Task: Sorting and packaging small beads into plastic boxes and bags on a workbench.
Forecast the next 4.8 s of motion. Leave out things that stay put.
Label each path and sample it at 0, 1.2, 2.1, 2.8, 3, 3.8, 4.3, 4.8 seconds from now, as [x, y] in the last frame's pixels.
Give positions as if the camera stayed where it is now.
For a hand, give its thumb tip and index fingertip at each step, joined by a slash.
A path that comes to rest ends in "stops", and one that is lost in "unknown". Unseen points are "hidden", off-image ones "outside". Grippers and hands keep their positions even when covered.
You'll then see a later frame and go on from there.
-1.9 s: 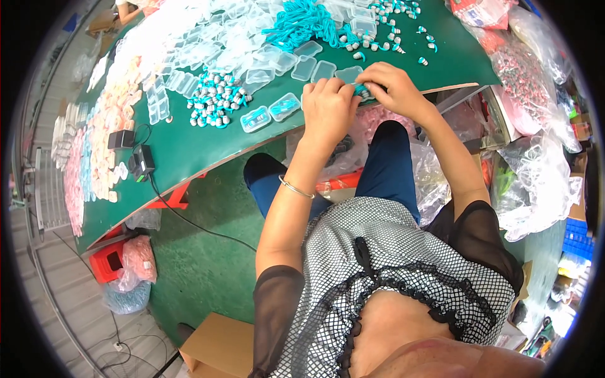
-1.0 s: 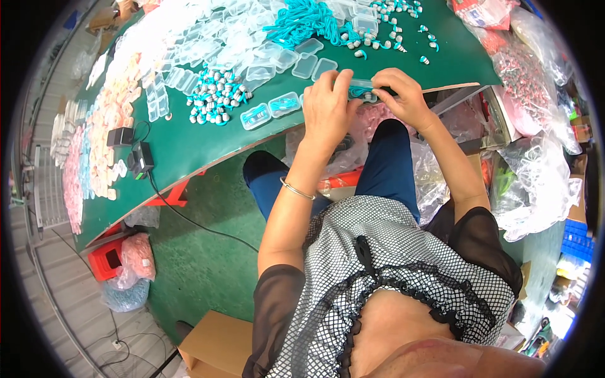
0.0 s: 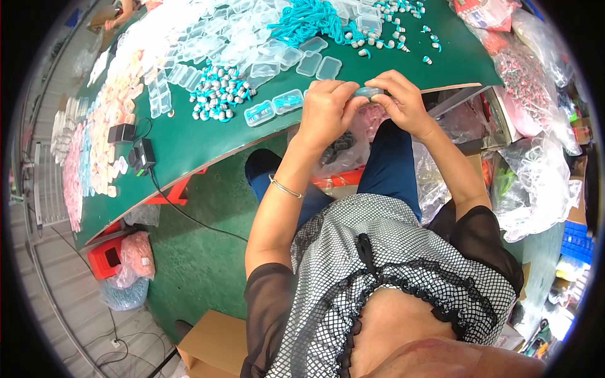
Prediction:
clear plastic box: [367, 93] [355, 89] [347, 94] [339, 88] [333, 86] [335, 81] [329, 83] [329, 83]
clear plastic box: [319, 66] [319, 66] [319, 66] [353, 62] [364, 77] [367, 77] stops
clear box with teal contents: [287, 101] [287, 101] [287, 101] [287, 101] [273, 100] stops
left hand: [364, 102]/[358, 86] [341, 86]/[350, 70] [345, 104]/[341, 89] [339, 102]/[340, 86] [329, 98]/[331, 81] [339, 98]/[334, 82] [312, 95]/[308, 81] [247, 99]/[243, 93]
right hand: [376, 96]/[369, 82] [364, 100]/[361, 75] [356, 95]/[348, 84] [368, 73]/[361, 58] [382, 83]/[371, 71] [372, 93]/[381, 86] [366, 57]/[365, 51] [362, 40]/[364, 33]

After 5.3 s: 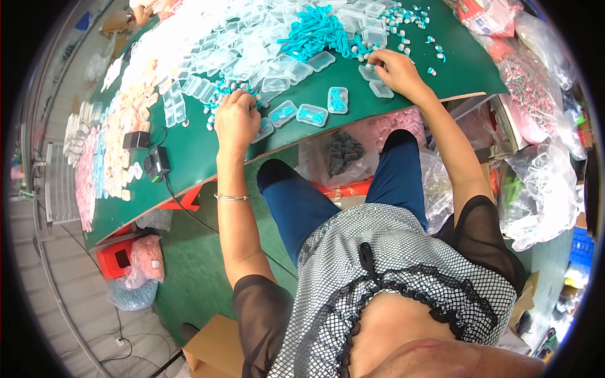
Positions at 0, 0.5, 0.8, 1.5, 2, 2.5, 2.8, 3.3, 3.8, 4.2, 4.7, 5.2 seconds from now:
teal cord bundle: hidden hidden hidden hidden [371, 47] [382, 60] [381, 94] [381, 92] [385, 99] [384, 101] [380, 92] [386, 95]
teal and grey earplug: hidden [348, 90] [375, 88] [379, 92] [381, 95] [381, 95] hidden hidden hidden hidden hidden hidden
left hand: [252, 109]/[252, 102] [342, 86]/[349, 80] [377, 90]/[377, 81] [380, 101]/[372, 87] [379, 109]/[371, 90] [379, 108]/[368, 83] [380, 109]/[366, 77] [381, 109]/[371, 89] [381, 110]/[373, 90] [381, 110]/[373, 93] [380, 109]/[370, 85] [379, 111]/[376, 88]
right hand: [377, 67]/[372, 61] [396, 69]/[390, 65] [396, 73]/[390, 66] [378, 61]/[375, 57] [381, 55]/[383, 52] [395, 66]/[395, 61] [396, 91]/[397, 86] [396, 93]/[395, 87] [390, 76]/[386, 67] [389, 84]/[389, 71] [395, 92]/[392, 87] [387, 77]/[384, 68]

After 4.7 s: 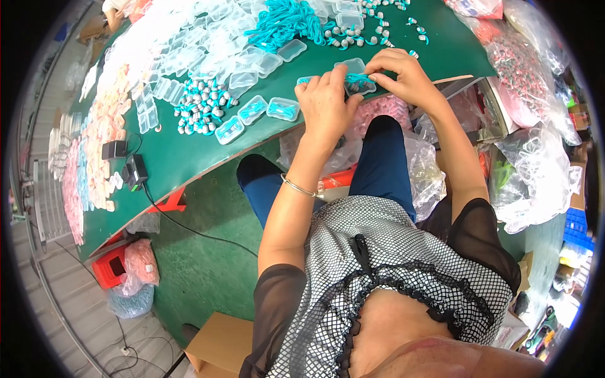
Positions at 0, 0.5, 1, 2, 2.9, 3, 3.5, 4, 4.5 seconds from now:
clear plastic box: [355, 77] [356, 76] [360, 85] [360, 85] [344, 87] [341, 88] stops
clear plastic box: hidden hidden hidden hidden hidden hidden [358, 11] [360, 15] [369, 74]
left hand: [358, 97]/[346, 72] [357, 99]/[353, 75] [357, 100]/[341, 63] [346, 100]/[344, 86] [339, 100]/[335, 85] [335, 103]/[330, 86] [331, 105]/[327, 89] [222, 112]/[214, 107] [244, 98]/[239, 95]
right hand: [373, 78]/[370, 73] [365, 62]/[361, 53] [375, 80]/[370, 70] [371, 98]/[371, 85] [355, 94]/[349, 81] [353, 85]/[347, 73] [350, 24]/outside [362, 23]/[362, 10] [376, 78]/[371, 69]

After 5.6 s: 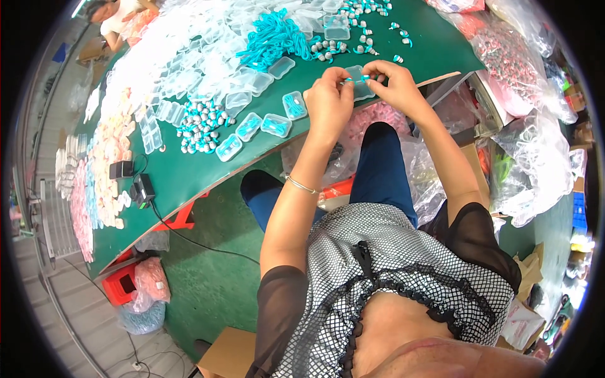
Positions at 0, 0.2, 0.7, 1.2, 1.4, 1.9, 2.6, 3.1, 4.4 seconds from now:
clear plastic box: [359, 83] [359, 83] [358, 84] [358, 85] [352, 85] [349, 86] [354, 86] [358, 94] [367, 99]
teal cord bundle: hidden hidden hidden [310, 40] [337, 49] [349, 92] [358, 94] [357, 97] hidden
left hand: [350, 83]/[346, 78] [355, 90]/[350, 83] [361, 104]/[351, 82] [361, 106]/[352, 88] [357, 106]/[347, 86] [357, 108]/[344, 81] [358, 106]/[346, 82] [357, 104]/[348, 79] [360, 107]/[357, 95]
right hand: [366, 82]/[363, 73] [367, 88]/[366, 80] [345, 57]/[343, 53] [315, 43]/[312, 33] [340, 51]/[332, 40] [361, 97]/[356, 88] [356, 76]/[355, 67] [369, 96]/[365, 83] [370, 105]/[366, 91]

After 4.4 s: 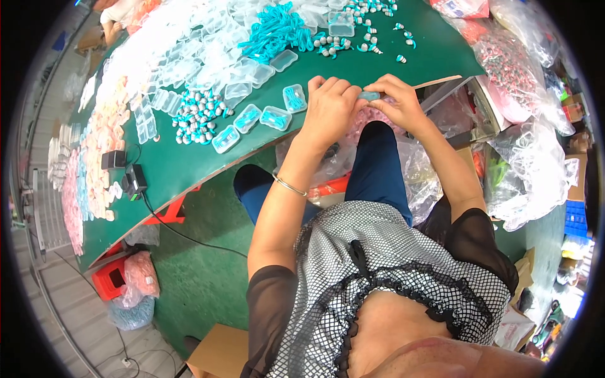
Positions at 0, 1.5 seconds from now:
clear plastic box: [369, 96] [353, 89]
clear plastic box: [341, 24] [364, 40]
left hand: [361, 104]/[359, 92] [352, 99]/[347, 77]
right hand: [371, 103]/[368, 89] [383, 44]/[382, 29]

